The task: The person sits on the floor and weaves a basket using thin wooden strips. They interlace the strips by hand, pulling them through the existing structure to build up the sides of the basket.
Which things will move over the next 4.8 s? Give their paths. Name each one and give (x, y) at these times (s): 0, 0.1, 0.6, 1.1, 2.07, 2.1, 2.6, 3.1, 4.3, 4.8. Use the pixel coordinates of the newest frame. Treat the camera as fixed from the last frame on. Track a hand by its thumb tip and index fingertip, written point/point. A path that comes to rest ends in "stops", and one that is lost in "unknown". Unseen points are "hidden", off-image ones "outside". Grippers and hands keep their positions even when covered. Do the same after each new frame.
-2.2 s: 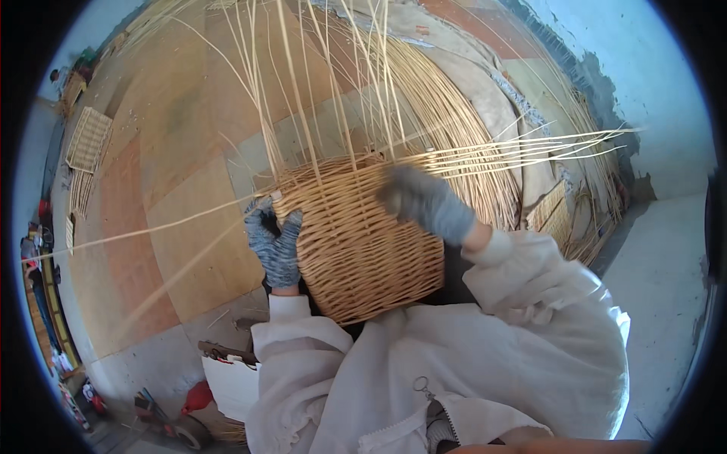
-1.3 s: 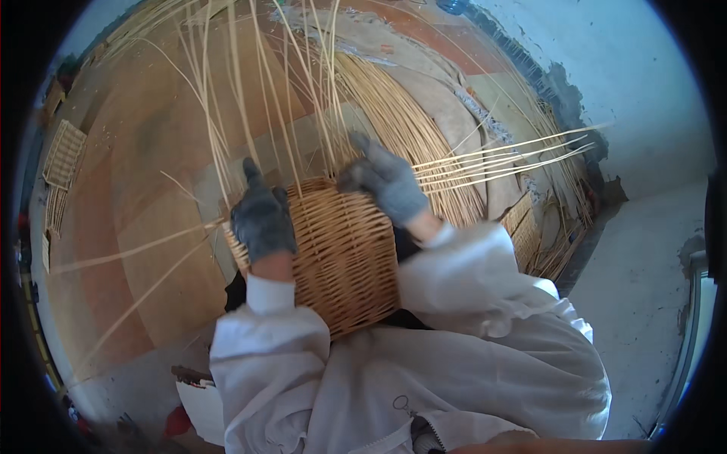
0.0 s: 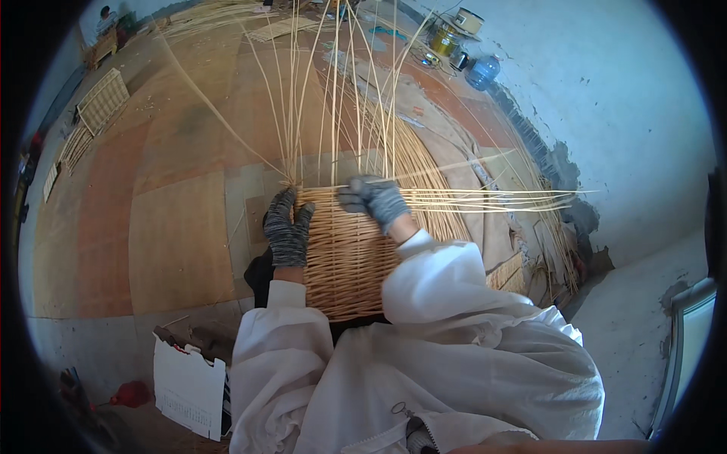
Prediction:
woven wicker basket: (344, 250) (343, 252) (362, 240) (353, 242) (332, 237) (333, 239) (341, 238) (337, 237) (364, 224) (361, 230)
left hand: (305, 205)/(294, 192) (309, 206)/(298, 193) (347, 208)/(331, 190) (392, 212)/(375, 189) (293, 196)/(287, 191) (293, 196)/(288, 191) (286, 200)/(283, 199) (287, 195)/(288, 191) (353, 177)/(337, 156) (389, 199)/(379, 168)
right hand: (342, 180)/(339, 180) (366, 175)/(363, 178) (396, 171)/(390, 167) (470, 179)/(474, 166) (311, 203)/(306, 185) (311, 203)/(306, 185) (312, 215)/(301, 191) (323, 177)/(321, 167) (407, 166)/(409, 149) (423, 192)/(424, 187)

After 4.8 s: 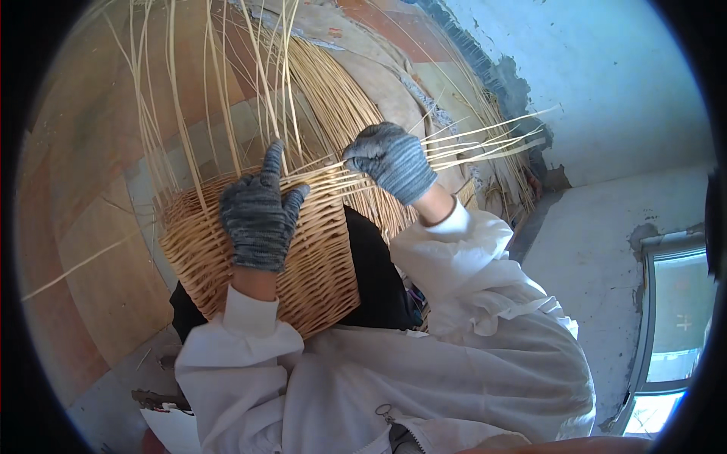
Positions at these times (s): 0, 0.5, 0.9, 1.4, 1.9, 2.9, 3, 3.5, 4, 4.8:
woven wicker basket: (267, 250) (264, 250) (262, 248) (269, 240) (212, 291) (188, 289) (186, 292) (189, 295) (209, 300) (246, 283)
left hand: (295, 190)/(270, 146) (289, 176)/(283, 150) (286, 175)/(279, 157) (323, 190)/(301, 167) (180, 259)/(153, 237) (194, 243)/(166, 226) (187, 245)/(160, 228) (182, 239)/(153, 221) (183, 238)/(165, 222) (169, 263)/(148, 238)
right hand: (344, 166)/(345, 156) (332, 143)/(326, 142) (325, 134)/(317, 135) (344, 164)/(345, 164) (241, 251)/(241, 235) (144, 241)/(148, 238) (147, 245)/(150, 239) (167, 253)/(157, 236) (158, 255)/(151, 240) (305, 225)/(301, 215)

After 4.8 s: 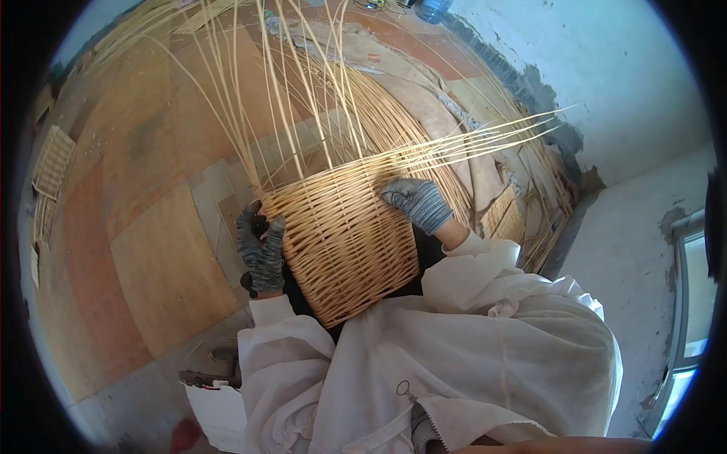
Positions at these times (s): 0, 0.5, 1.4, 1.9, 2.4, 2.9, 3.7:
woven wicker basket: (341, 238) (344, 233) (358, 233) (338, 243) (336, 239) (312, 253) (322, 246)
left hand: (281, 220)/(260, 204) (303, 239)/(275, 222) (364, 179)/(333, 151) (257, 245)/(245, 229) (280, 233)/(258, 210) (279, 230)/(253, 208) (279, 235)/(254, 224)
right hand: (385, 197)/(381, 192) (404, 221)/(398, 213) (428, 168)/(432, 157) (403, 183)/(401, 174) (341, 210)/(338, 205) (250, 151)/(251, 135) (262, 207)/(261, 208)

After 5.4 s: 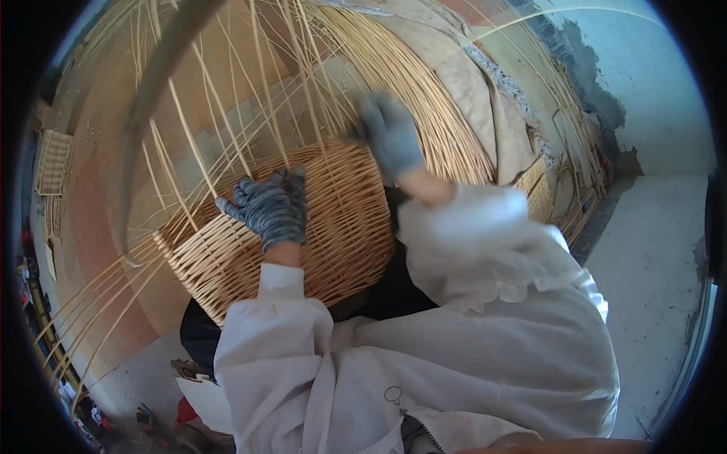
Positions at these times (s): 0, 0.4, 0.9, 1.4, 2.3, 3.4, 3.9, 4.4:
woven wicker basket: (290, 233) (304, 212) (293, 220) (274, 244) (296, 227) (305, 230) (264, 261) (268, 250)
left hand: (310, 166)/(281, 167) (367, 164)/(337, 140) (314, 205)/(282, 180) (223, 275)/(204, 271) (274, 197)/(266, 190) (257, 288)/(245, 285) (198, 272)/(174, 262) (196, 233)/(181, 225)
right hand: (365, 86)/(355, 88) (388, 110)/(376, 113) (381, 146)/(384, 152) (304, 195)/(292, 179) (373, 120)/(367, 143) (382, 117)/(372, 139) (316, 196)/(308, 186) (228, 191)/(227, 183)

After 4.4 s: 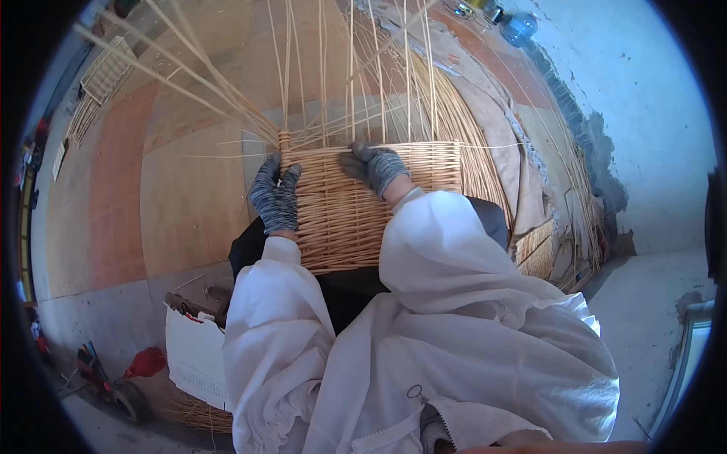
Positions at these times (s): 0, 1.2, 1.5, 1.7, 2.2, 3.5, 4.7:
woven wicker basket: (358, 204) (379, 205) (360, 199) (367, 201) (367, 208) (364, 199) (370, 192)
left hand: (296, 167)/(278, 157) (359, 158)/(336, 135) (387, 168)/(364, 141) (416, 172)/(403, 146) (376, 169)/(358, 148) (326, 167)/(315, 149) (447, 167)/(438, 141)
right hand: (348, 143)/(344, 139) (417, 136)/(414, 134) (412, 95)/(413, 86) (437, 123)/(433, 115) (456, 142)/(453, 138) (366, 126)/(357, 126) (457, 143)/(457, 141)

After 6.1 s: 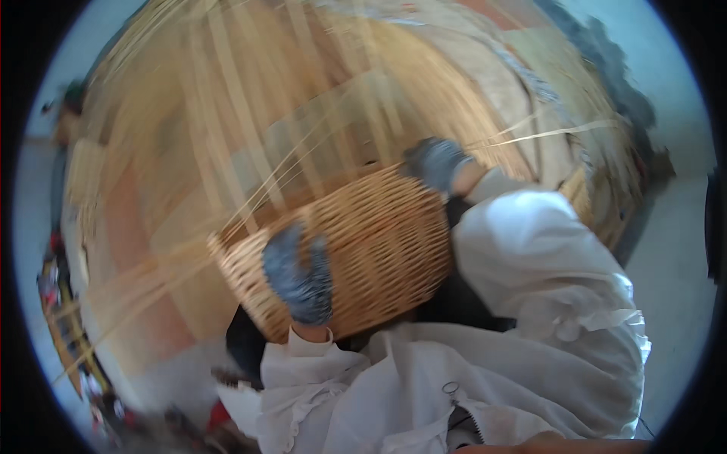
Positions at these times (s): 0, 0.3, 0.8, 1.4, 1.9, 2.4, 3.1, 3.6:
woven wicker basket: (335, 250) (326, 273) (319, 270) (318, 273) (338, 262) (329, 270) (297, 291) (302, 285)
left hand: (330, 229)/(302, 208) (255, 270)/(232, 257) (255, 246)/(240, 238) (279, 238)/(252, 227) (347, 201)/(317, 176) (364, 225)/(339, 202) (234, 280)/(210, 271) (240, 273)/(222, 255)
right hand: (416, 167)/(418, 157) (298, 252)/(288, 244) (261, 226)/(260, 218) (285, 157)/(284, 145) (387, 143)/(383, 131) (396, 174)/(388, 161) (228, 261)/(225, 237) (285, 197)/(291, 200)

